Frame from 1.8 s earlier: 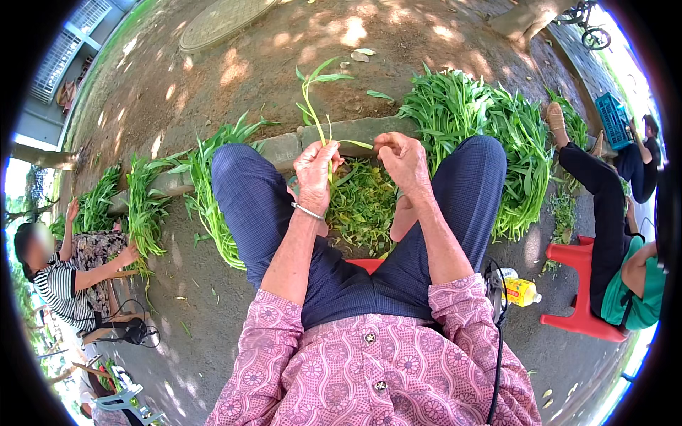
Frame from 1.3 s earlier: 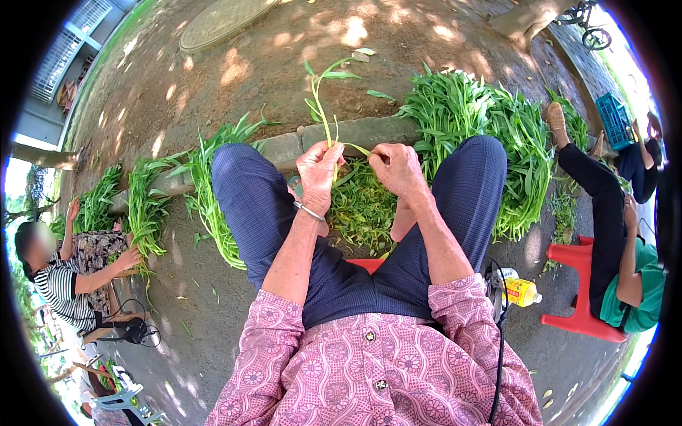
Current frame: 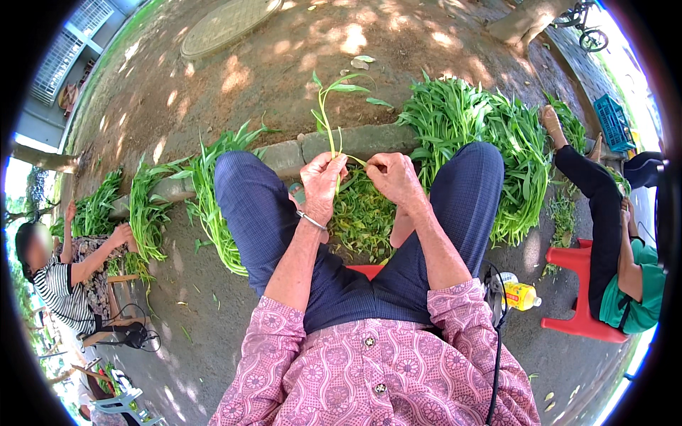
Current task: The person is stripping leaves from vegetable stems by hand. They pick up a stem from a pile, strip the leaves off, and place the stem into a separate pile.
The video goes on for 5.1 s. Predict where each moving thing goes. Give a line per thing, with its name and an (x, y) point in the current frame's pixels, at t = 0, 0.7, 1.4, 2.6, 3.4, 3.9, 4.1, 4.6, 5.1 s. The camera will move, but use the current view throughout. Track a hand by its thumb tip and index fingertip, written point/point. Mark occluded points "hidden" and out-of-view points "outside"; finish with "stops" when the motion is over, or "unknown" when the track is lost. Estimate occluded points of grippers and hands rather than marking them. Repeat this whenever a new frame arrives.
right hand: (371, 167)/(370, 165) (383, 153)/(379, 158) (372, 169)/(374, 172) (368, 164)/(368, 163) (380, 150)/(378, 161) (366, 161)/(367, 162) (369, 162)/(372, 164) (369, 167)/(372, 169) (379, 155)/(377, 158)

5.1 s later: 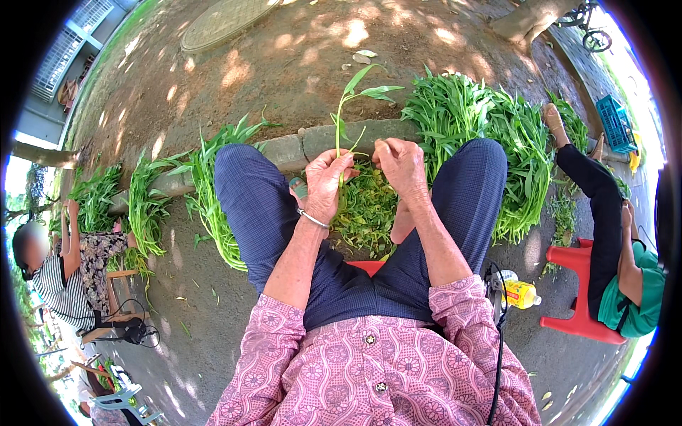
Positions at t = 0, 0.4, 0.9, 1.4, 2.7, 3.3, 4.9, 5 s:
slender water spinach sprigs: (338, 136) (339, 137) (344, 139) (343, 139) (349, 140) (349, 140) (315, 145) (309, 145)
left hand: (349, 156)/(351, 153) (350, 157)/(353, 155) (352, 158)/(356, 156) (352, 158)/(355, 157) (355, 159)/(359, 158) (357, 160)/(361, 158) (310, 140)/(317, 139) (302, 139)/(310, 138)
right hand: (381, 150)/(379, 153) (371, 159)/(370, 159) (372, 157)/(374, 161) (370, 156)/(368, 157) (367, 160)/(368, 159) (371, 159)/(368, 156) (353, 184)/(352, 194) (348, 196)/(352, 203)

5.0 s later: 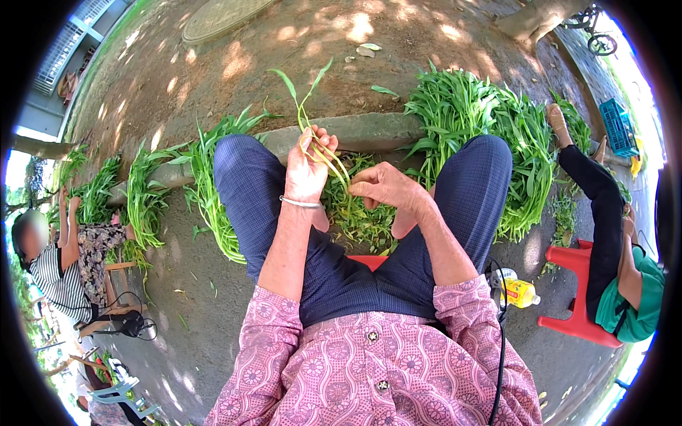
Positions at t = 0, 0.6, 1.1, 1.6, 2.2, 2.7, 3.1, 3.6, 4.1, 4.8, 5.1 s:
slender water spinach sprigs: (312, 136) (361, 138) (343, 138) (346, 138) (330, 129) (158, 134) (201, 197) (212, 215) hidden hidden hidden
left hand: (305, 130)/(313, 129) (337, 144)/(343, 147) (341, 142)/(350, 144) (350, 151)/(355, 149) (335, 136)/(342, 139) (162, 143)/(168, 145) (202, 208)/(207, 207) (214, 231)/(216, 228) (218, 237)/(219, 236) (212, 140)/(218, 133) (328, 143)/(335, 139)
right hand: (351, 189)/(355, 196) (364, 164)/(364, 169) (357, 174)/(359, 175) (359, 172)/(361, 173) (356, 170)/(360, 169) (362, 171)/(364, 170) (364, 174)/(365, 174) (366, 175)/(369, 177) (367, 177)/(369, 178) (362, 143)/(358, 142) (510, 104)/(502, 105)

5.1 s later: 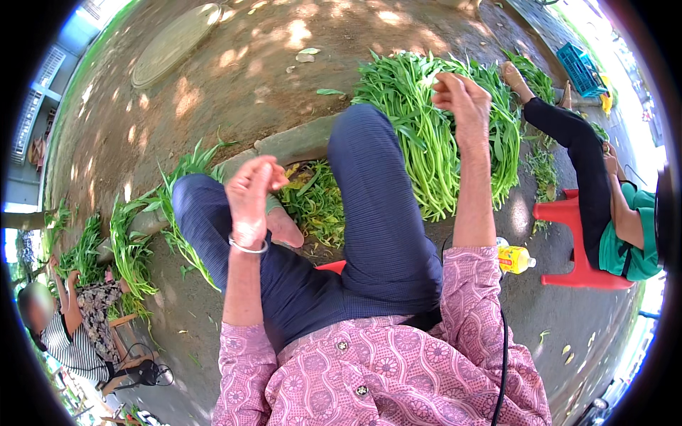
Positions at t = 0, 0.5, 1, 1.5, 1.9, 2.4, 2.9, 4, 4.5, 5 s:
left hand: (267, 165)/(274, 159) (289, 177)/(295, 177) (291, 181)/(297, 180) (291, 184)/(296, 184) (293, 187)/(297, 186) (294, 188)/(298, 187) (294, 188)/(298, 187) (299, 195)/(301, 195) (304, 195)/(305, 194) (309, 189)/(308, 185)
right hand: (445, 74)/(438, 78) (437, 153)/(432, 151) (428, 144)/(428, 140) (426, 128)/(429, 124) (423, 126)/(429, 123) (418, 134)/(423, 130) (445, 118)/(445, 121) (420, 124)/(425, 128) (437, 135)/(440, 138) (428, 136)/(433, 135)

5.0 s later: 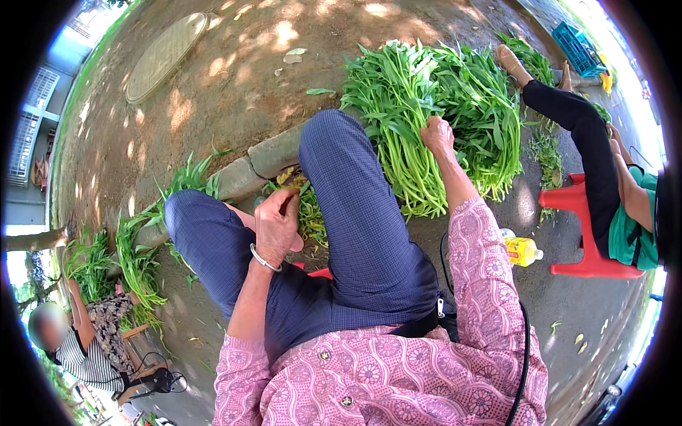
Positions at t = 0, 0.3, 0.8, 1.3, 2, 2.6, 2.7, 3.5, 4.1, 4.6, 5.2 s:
thick water spinach stalk: hidden (437, 117) (449, 98) (443, 62) (317, 105) (304, 119) (304, 119) (324, 120) (250, 88) (253, 139) (240, 162)
thin water spinach shoot: hidden hidden (433, 53) (444, 13) (368, 40) (390, 97) (385, 110) (337, 94) (279, 81) (278, 143) (293, 129)
left hand: (297, 197)/(296, 193) (337, 322)/(325, 318) outside outside outside outside outside (221, 382)/(261, 356) (215, 157)/(221, 147) (240, 162)/(250, 157) (238, 165)/(244, 160)
right hand: (424, 130)/(429, 129) (432, 124)/(436, 128) (449, 95)/(450, 98) (443, 28)/(447, 37) (368, 56)/(370, 61) (390, 112)/(395, 115) (386, 123)/(391, 123) (371, 133)/(372, 130) (288, 98)/(296, 105) (281, 164)/(285, 171) (293, 147)/(289, 158)

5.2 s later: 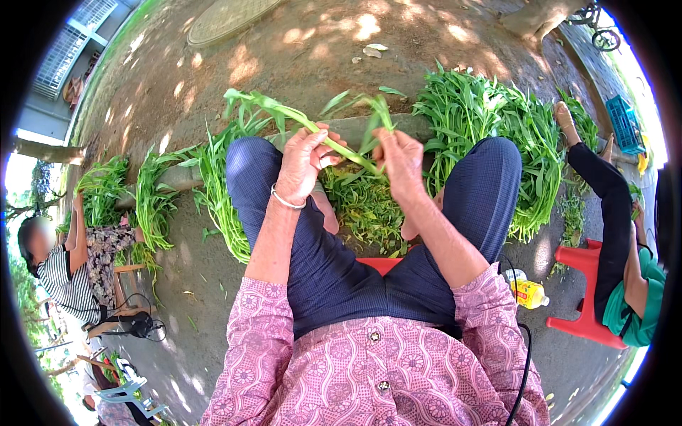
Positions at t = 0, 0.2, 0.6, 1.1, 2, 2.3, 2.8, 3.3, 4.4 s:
thick water spinach stalk: (315, 130) (315, 129) (318, 126) (313, 148) (313, 153) (308, 155) (319, 138) (335, 129) (349, 125)
thin water spinach shoot: (385, 117) (390, 108) (340, 131) (334, 142) (329, 142) (310, 133) (306, 127) (313, 128) (324, 129)
left hand: (322, 132)/(328, 129) (324, 134)/(328, 130) (346, 139)/(346, 147) (324, 131)/(335, 133) (320, 129)/(327, 128) (306, 125)/(311, 119) (301, 118)/(309, 118) (326, 138)/(323, 124) (332, 134)/(337, 136)
right hand: (380, 133)/(372, 142) (385, 128)/(383, 137) (345, 156)/(358, 155) (378, 137)/(370, 142) (358, 154)/(353, 161) (358, 180)/(354, 179) (347, 177)/(349, 186) (358, 161)/(360, 175) (359, 154)/(358, 162)

